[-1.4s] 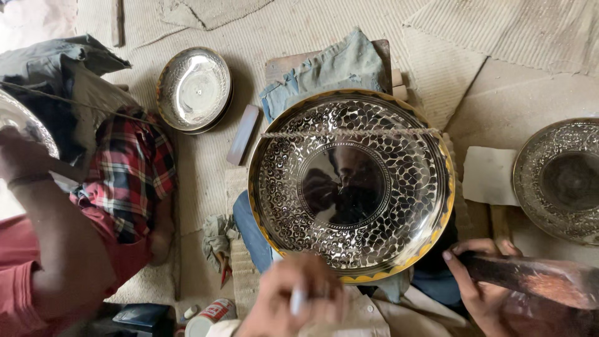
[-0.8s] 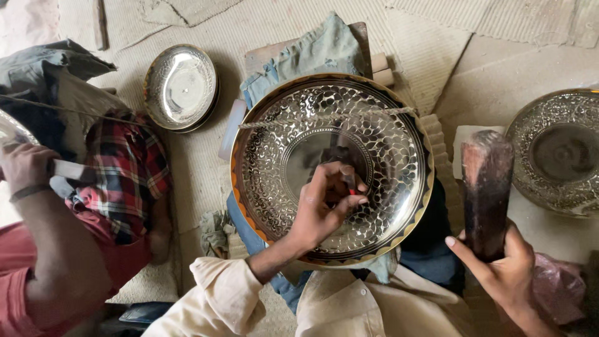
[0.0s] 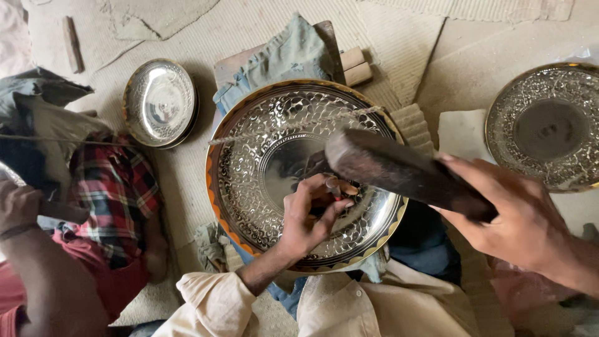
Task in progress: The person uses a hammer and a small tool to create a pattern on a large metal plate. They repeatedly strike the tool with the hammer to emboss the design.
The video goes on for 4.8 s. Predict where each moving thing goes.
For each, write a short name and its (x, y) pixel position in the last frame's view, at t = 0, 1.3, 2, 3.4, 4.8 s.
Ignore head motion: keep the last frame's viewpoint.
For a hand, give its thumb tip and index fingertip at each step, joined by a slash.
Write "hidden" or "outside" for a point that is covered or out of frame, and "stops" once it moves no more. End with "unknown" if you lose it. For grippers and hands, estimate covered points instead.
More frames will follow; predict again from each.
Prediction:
dark wooden mallet stick: (410, 175) (393, 166) (417, 182) (406, 172) (405, 164)
small metal chisel with red band: (334, 188) (337, 193) hidden (336, 192) (342, 201)
left hand: (342, 200)/(332, 178) (343, 206)/(333, 192) (347, 208)/(340, 187) (342, 200)/(334, 180) (344, 210)/(343, 189)
right hand: (442, 210)/(449, 157) (456, 192)/(416, 146) (470, 177)/(407, 167) (476, 193)/(429, 158) (450, 190)/(434, 146)

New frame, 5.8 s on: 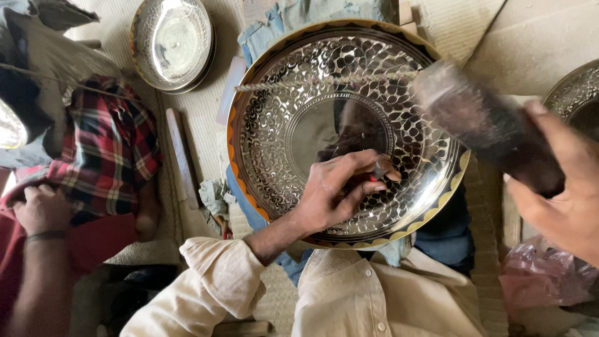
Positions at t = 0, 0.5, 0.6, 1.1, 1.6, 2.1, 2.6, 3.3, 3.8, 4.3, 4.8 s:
dark wooden mallet stick: (489, 129) (448, 146) (507, 112) (545, 200) (557, 229) (576, 252) (488, 216) (533, 209) (490, 213) (517, 211) (583, 233)
small metal chisel with red band: (376, 173) (376, 169) (377, 170) (367, 170) (405, 201) (410, 205) (409, 205) (405, 211) (400, 213) (399, 215) (401, 208)
left hand: (373, 187)/(375, 160) (371, 181)/(379, 156) (372, 183)/(377, 159) (372, 179)/(377, 153) (396, 213)/(421, 186) (392, 214)/(428, 190) (383, 210)/(424, 192) (365, 214)/(417, 198) (362, 218)/(412, 199) (358, 220)/(415, 202) (388, 219)/(418, 192)
right hand: (514, 170)/(523, 132) (525, 177)/(499, 136) (515, 168)/(530, 109) (466, 206)/(503, 191) (490, 251)/(523, 248) (519, 253)/(535, 248) (511, 247)/(540, 216) (516, 240)/(538, 210) (522, 246)/(526, 209) (525, 244)/(548, 207) (525, 242)/(541, 231)

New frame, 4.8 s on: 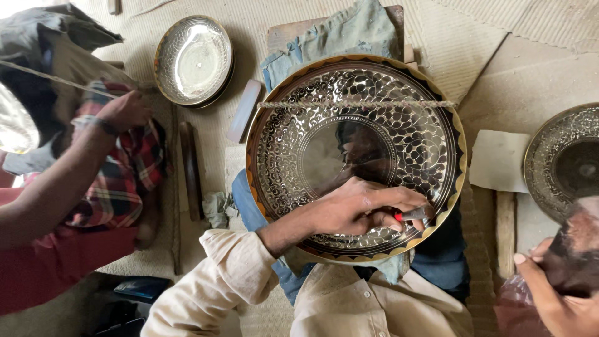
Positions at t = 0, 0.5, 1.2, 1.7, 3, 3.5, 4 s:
dark wooden mallet stick: (576, 251) (505, 232) (491, 234) (551, 224) (490, 220) (540, 215) (489, 219)
left hand: (396, 227)/(427, 200) (395, 222)/(424, 196) (388, 224)/(432, 204) (395, 219)/(433, 196) (394, 216)/(426, 192) (389, 217)/(427, 193) (385, 217)/(427, 193)
right hand: (522, 259)/(536, 248) (508, 262)/(540, 225) (511, 269)/(525, 228) (516, 253)/(542, 229) (521, 253)/(528, 215) (519, 248)/(542, 221) (514, 247)/(529, 213)

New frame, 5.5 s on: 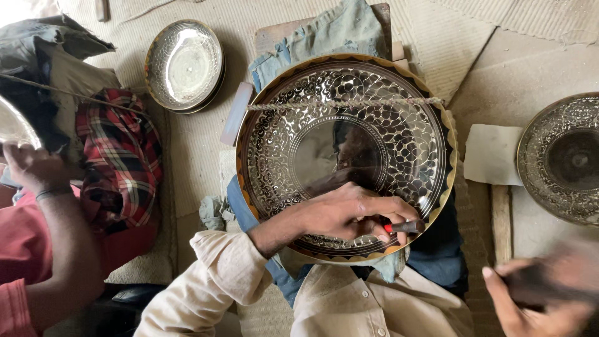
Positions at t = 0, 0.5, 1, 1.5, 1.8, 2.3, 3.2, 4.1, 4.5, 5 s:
dark wooden mallet stick: (557, 279) (467, 238) (513, 233) (491, 240) (478, 240) (477, 241) (559, 284) (468, 222) (481, 211) (492, 214)
small metal chisel with red band: (402, 227) (401, 225) (403, 226) (403, 226) (402, 226) (399, 224) (405, 222) (404, 218) stops
left hand: (372, 230)/(418, 217) (364, 230)/(418, 214) (364, 232)/(414, 214) (365, 231)/(415, 214) (360, 232)/(417, 216) (361, 226)/(416, 210) (392, 236)/(419, 207) (389, 227)/(416, 200) (384, 227)/(415, 203) (392, 227)/(415, 201)
right hand: (495, 279)/(515, 257) (506, 276)/(500, 235) (515, 271)/(515, 232) (510, 274)/(525, 237) (511, 274)/(513, 238) (488, 273)/(506, 240) (512, 262)/(528, 261) (500, 262)/(502, 229) (495, 249)/(501, 207) (498, 243)/(522, 197)

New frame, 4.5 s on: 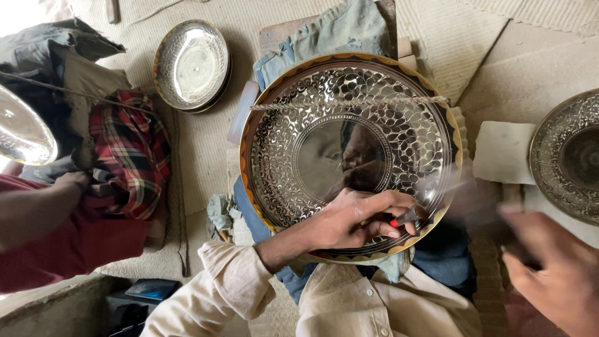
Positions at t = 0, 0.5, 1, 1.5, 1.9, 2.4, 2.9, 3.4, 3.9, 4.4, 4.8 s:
dark wooden mallet stick: (487, 213) (497, 217) (489, 209) (485, 216) (534, 184) hidden hidden hidden (492, 210) (546, 199) (494, 196)
small metal chisel with red band: (404, 219) (404, 218) (401, 218) (400, 219) (311, 171) hidden hidden hidden (210, 253) (332, 209) (344, 209)
left hand: (385, 228)/(416, 205) (392, 229)/(415, 203) (392, 233)/(413, 204) (387, 232)/(410, 202) (298, 203)/(298, 166) (221, 291)/(232, 271) (120, 214)/(113, 195) (249, 260)/(255, 245) (212, 262)/(215, 243) (353, 218)/(329, 198) (361, 220)/(339, 199)
right hand: (501, 252)/(508, 209) (503, 246)/(529, 200) (501, 248)/(516, 203) (501, 248)/(515, 206) (491, 218)/(524, 198) (436, 222)/(462, 195) (451, 242)/(482, 213) (452, 241)/(486, 205) (467, 219)/(492, 168) (504, 259)/(514, 223) (493, 265)/(500, 230)

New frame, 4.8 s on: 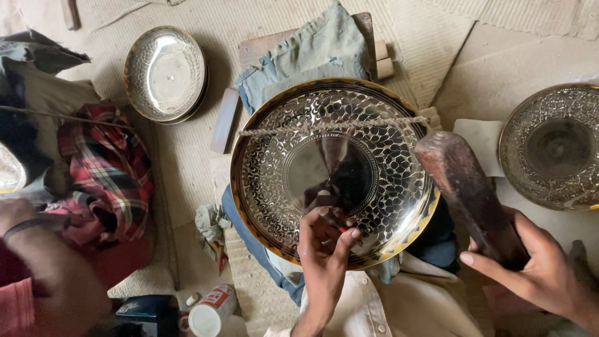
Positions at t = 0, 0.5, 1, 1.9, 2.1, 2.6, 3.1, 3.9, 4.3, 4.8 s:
dark wooden mallet stick: (471, 199) (441, 196) (407, 193) (399, 175) (399, 176) (399, 189) (397, 173) (405, 153) (397, 193) (397, 190)
left hand: (354, 232)/(332, 213) (355, 232)/(336, 211) (356, 231)/(337, 209) (358, 227)/(343, 202) (357, 227)/(343, 203) (357, 228)/(343, 202) (355, 228)/(342, 202) (354, 228)/(341, 206) (349, 225)/(331, 208) (353, 227)/(339, 210)
right hand: (473, 262)/(478, 230) (463, 244)/(465, 195) (438, 226)/(418, 164) (470, 203)/(403, 166) (476, 197)/(404, 167) (478, 201)/(407, 165) (469, 194)/(398, 167) (451, 186)/(416, 132) (473, 193)/(399, 171) (467, 190)/(412, 169)

